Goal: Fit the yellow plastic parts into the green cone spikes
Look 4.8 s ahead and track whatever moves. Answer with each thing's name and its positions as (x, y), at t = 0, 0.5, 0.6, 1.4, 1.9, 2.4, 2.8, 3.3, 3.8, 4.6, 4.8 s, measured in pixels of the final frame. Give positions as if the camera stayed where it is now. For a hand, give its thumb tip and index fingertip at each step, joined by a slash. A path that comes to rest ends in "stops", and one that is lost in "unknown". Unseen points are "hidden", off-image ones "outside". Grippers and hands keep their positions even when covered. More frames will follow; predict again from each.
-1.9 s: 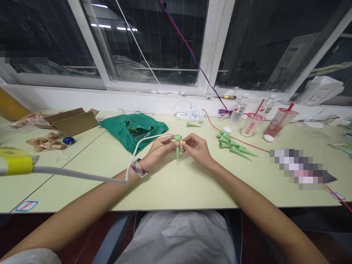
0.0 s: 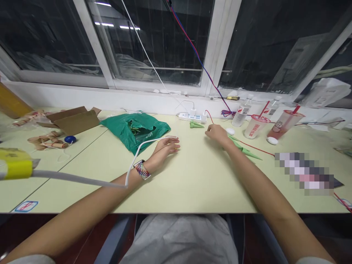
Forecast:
green cone spike: (225, 146) (222, 145) (216, 140) (160, 134) (158, 135) (161, 137) (165, 141) (176, 146) (180, 148) stops
small yellow plastic part: hidden hidden hidden hidden hidden hidden (168, 160) (181, 143) (183, 144) stops
left hand: (179, 145)/(179, 139) (180, 145)/(180, 141) (179, 143)/(181, 140) (163, 130)/(163, 123) (160, 133)/(161, 125) (163, 133)/(164, 128) (168, 135)/(167, 133) (178, 140)/(178, 136) (180, 144)/(181, 140) stops
right hand: (208, 133)/(208, 132) (225, 148)/(218, 144) (215, 144)/(211, 141) (168, 149)/(164, 146) (163, 160)/(157, 159) (165, 160)/(164, 158) (171, 160)/(166, 161) (186, 147)/(182, 145) stops

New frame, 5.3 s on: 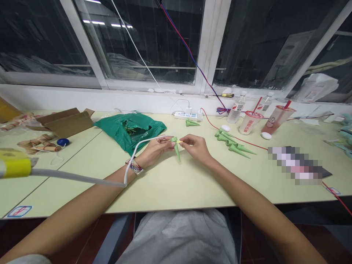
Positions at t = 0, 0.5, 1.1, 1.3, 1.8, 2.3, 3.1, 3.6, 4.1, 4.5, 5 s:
green cone spike: (176, 147) (176, 147) (170, 143) (161, 138) (162, 140) (165, 142) (171, 148) (170, 146) (170, 146) (171, 147) (171, 149)
left hand: (175, 143)/(175, 141) (176, 146)/(174, 142) (171, 140)/(170, 134) (163, 133)/(161, 130) (166, 136)/(163, 132) (170, 141)/(166, 134) (176, 145)/(175, 139) stops
right hand: (180, 143)/(180, 143) (179, 146)/(179, 145) (178, 141)/(178, 137) (178, 148)/(174, 144) (173, 150)/(170, 148) (176, 150)/(175, 152) (177, 147)/(180, 145) (179, 145)/(177, 145) (177, 145)/(178, 144) (178, 144)/(180, 147) (180, 142)/(182, 150)

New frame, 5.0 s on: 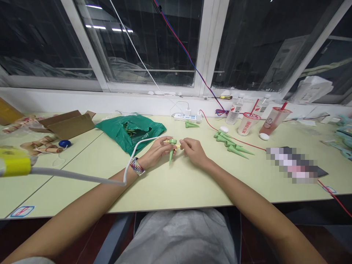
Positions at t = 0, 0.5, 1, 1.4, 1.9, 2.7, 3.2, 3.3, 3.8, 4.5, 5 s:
green cone spike: (172, 150) (173, 151) (174, 151) (174, 150) (174, 148) (176, 146) (174, 144) (175, 144) (176, 146) (177, 144) (186, 136)
left hand: (176, 147)/(175, 141) (177, 149)/(174, 146) (179, 149)/(174, 147) (179, 149)/(175, 145) (180, 148)/(174, 140) (180, 152)/(176, 143) (180, 145)/(177, 138) (179, 144)/(177, 138) (177, 144)/(176, 139) (177, 141)/(173, 136) (173, 140)/(170, 136)
right hand: (180, 142)/(182, 150) (177, 148)/(179, 151) (178, 147)/(180, 152) (179, 146)/(181, 151) (179, 142)/(180, 152) (177, 142)/(185, 150) (179, 143)/(180, 146) (179, 143)/(180, 146) (179, 145)/(180, 145) (179, 143)/(183, 138) (193, 138)/(191, 137)

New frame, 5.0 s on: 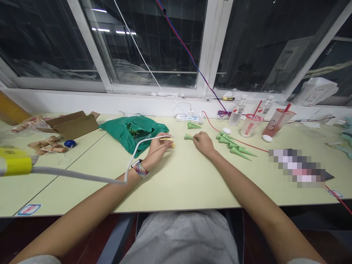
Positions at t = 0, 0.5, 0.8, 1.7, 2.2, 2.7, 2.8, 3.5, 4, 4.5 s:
green cone spike: (189, 137) (192, 131) stops
green cone spike: hidden hidden hidden (219, 138) (192, 139) (175, 144) (171, 140) (165, 137) (169, 141) (175, 146)
left hand: (175, 142)/(173, 137) (175, 144)/(174, 141) (175, 145)/(174, 142) (175, 143)/(174, 142) (182, 147)/(181, 142) (177, 140)/(176, 135) (173, 135)/(172, 131) (167, 131)/(168, 130) (170, 137)/(175, 130) (176, 145)/(179, 136)
right hand: (195, 139)/(193, 139) (199, 131)/(197, 131) (200, 130)/(199, 128) (221, 143)/(220, 138) (194, 139)/(193, 134) (177, 140)/(178, 140) (179, 143)/(178, 145) (160, 161)/(160, 159) (174, 162)/(170, 166) (187, 156)/(185, 158)

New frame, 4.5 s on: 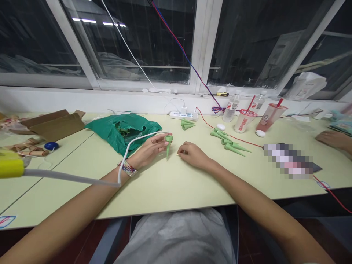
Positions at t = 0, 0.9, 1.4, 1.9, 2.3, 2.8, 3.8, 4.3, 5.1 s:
green cone spike: (168, 144) (170, 144) (168, 144) (173, 149) (174, 151) (173, 153) (159, 135) (160, 137) (167, 145)
small yellow plastic part: (179, 154) (184, 162) (183, 142) (178, 145) (178, 147) (177, 149) hidden hidden hidden
left hand: (169, 143)/(172, 134) (170, 141)/(173, 135) (168, 140)/(173, 135) (173, 145)/(175, 137) (177, 149)/(173, 143) (177, 151)/(171, 146) (161, 132)/(159, 122) (161, 134)/(161, 124) (171, 142)/(170, 136)
right hand: (181, 154)/(179, 156) (186, 168)/(184, 163) (181, 145)/(179, 141) (178, 145)/(178, 145) (177, 148)/(179, 148) (176, 151)/(178, 149) (170, 148)/(166, 144) (169, 150)/(167, 150) (180, 144)/(179, 144)

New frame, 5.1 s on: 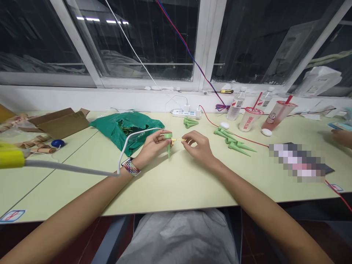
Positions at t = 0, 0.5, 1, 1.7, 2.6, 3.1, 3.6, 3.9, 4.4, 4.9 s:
green cone spike: (169, 143) (172, 147) (172, 147) (171, 146) (170, 146) (172, 148) stops
small yellow plastic part: (183, 140) (179, 144) (179, 144) (186, 144) (181, 142) (180, 145) (179, 145) (180, 144) (179, 149) (178, 146)
left hand: (173, 140)/(172, 134) (178, 146)/(174, 138) (178, 146)/(174, 138) (176, 143)/(173, 137) (175, 142)/(173, 136) (177, 145)/(174, 139) (177, 145)/(174, 138) (177, 145)/(175, 138) (178, 146)/(177, 140) (178, 146)/(175, 142)
right hand: (183, 142)/(182, 142) (182, 138)/(181, 149) (181, 140)/(181, 149) (185, 139)/(187, 141) (181, 143)/(181, 142) (179, 145)/(179, 145) (180, 142)/(181, 143) (180, 141)/(181, 146) (179, 144)/(182, 150) (179, 143)/(183, 153)

